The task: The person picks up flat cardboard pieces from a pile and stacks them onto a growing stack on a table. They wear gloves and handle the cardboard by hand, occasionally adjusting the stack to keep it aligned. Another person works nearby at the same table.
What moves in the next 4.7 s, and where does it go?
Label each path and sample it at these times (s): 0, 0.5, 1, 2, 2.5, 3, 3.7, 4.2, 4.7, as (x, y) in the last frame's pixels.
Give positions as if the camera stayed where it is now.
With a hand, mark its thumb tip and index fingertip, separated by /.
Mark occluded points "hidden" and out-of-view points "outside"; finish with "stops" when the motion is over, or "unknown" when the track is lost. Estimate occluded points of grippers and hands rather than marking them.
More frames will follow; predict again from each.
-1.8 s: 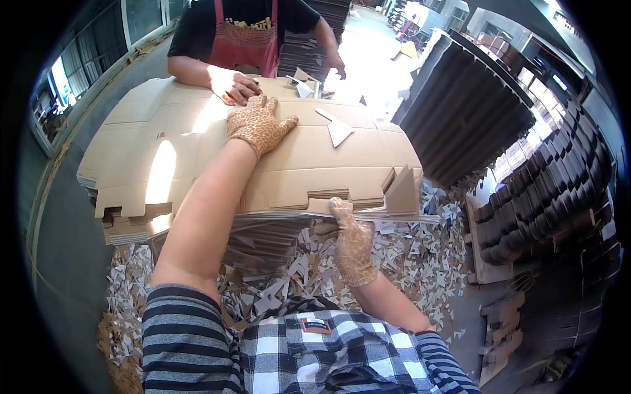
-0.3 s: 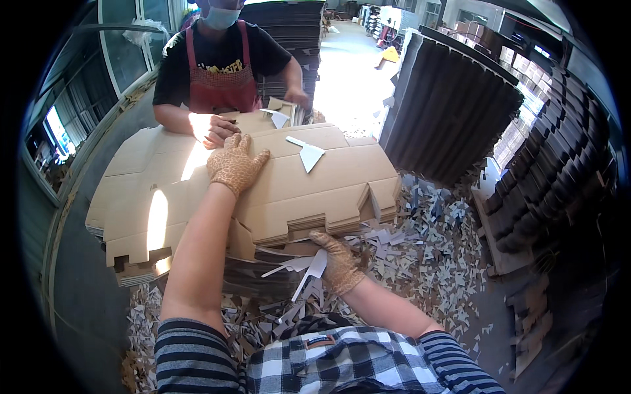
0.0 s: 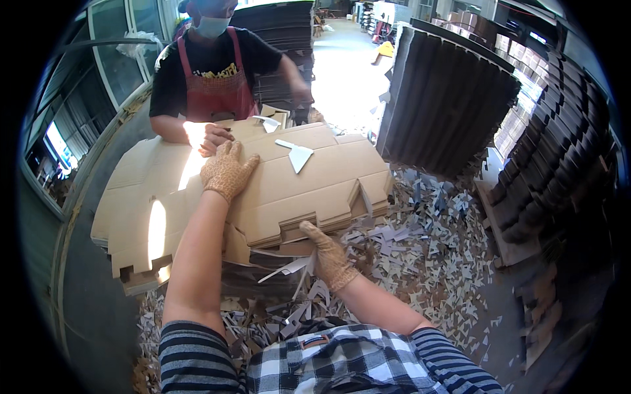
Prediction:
stack of die-cut cardboard sheets: (258, 195) (252, 195) (254, 186) (265, 181) (295, 186) (297, 182) (269, 193) (258, 196) (251, 205)
bunch of cardboard edge strips: (299, 265) (291, 261) (319, 276) hidden hidden hidden hidden hidden hidden
bunch of triangular cardboard offcuts: (361, 202) (361, 202) (361, 202) (364, 208) (364, 213) (372, 209) (366, 206) (362, 204) hidden
left hand: (257, 158)/(236, 144) (254, 157)/(234, 144) (231, 164)/(231, 151) (227, 157)/(218, 145) (326, 233)/(341, 175) (318, 189)/(317, 143) (273, 170)/(261, 145) (277, 169)/(261, 146) (282, 167)/(265, 144)
right hand: (305, 229)/(297, 226) (301, 238)/(298, 227) (327, 282)/(325, 258) (347, 209)/(343, 198) (344, 209)/(345, 196) (343, 219)/(341, 208) (340, 216)/(353, 226) (342, 215)/(352, 220) (322, 283)/(314, 274)

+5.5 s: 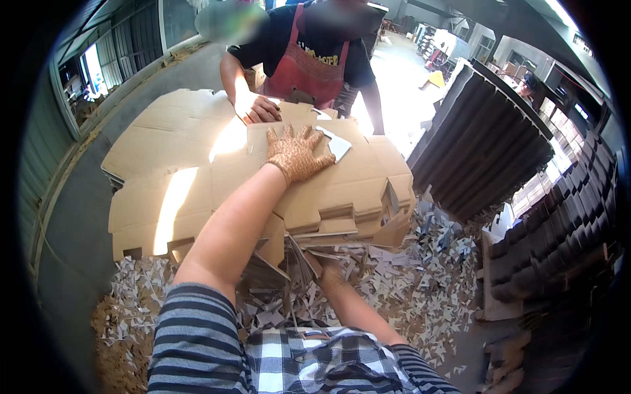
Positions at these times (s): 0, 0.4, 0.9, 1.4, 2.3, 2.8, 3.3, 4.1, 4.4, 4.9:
stack of die-cut cardboard sheets: (272, 187) (266, 188) (265, 187) (267, 188) (262, 192) (263, 185) (247, 184) (263, 182) (248, 168) (228, 191)
bunch of cardboard trim scraps: (306, 260) (318, 252) (323, 261) (313, 264) (303, 272) (277, 276) hidden hidden hidden hidden
small cardboard offcuts: hidden hidden hidden hidden (245, 254) (245, 254) (255, 263) (267, 274) (254, 264) (249, 256)
right hand: (315, 254)/(311, 243) (334, 224)/(323, 224) (312, 275)/(319, 262) (352, 301)/(371, 279) (301, 278)/(313, 272) (276, 299)/(292, 280) (409, 182)/(417, 173) (424, 186)/(406, 177) (410, 187)/(398, 182) (259, 190)/(242, 168)

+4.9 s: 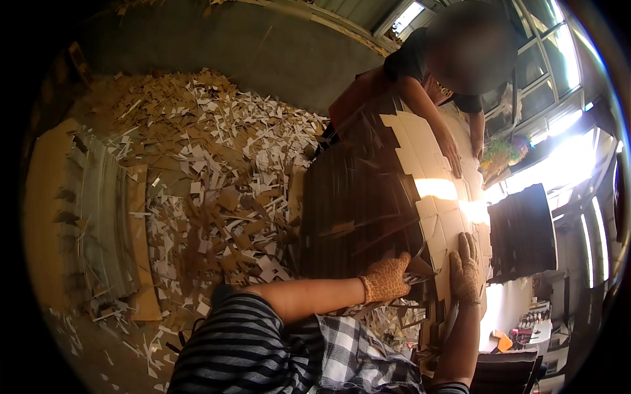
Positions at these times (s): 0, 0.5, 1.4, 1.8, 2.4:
small cardboard offcuts: (418, 266) (437, 267) hidden hidden hidden
left hand: (405, 285)/(405, 264) (416, 286)/(422, 273) (414, 231)/(398, 235) (404, 228)/(394, 224) (434, 227)/(422, 230)
right hand: (457, 256)/(464, 237) (451, 253)/(463, 237) (442, 255)/(458, 238) stops

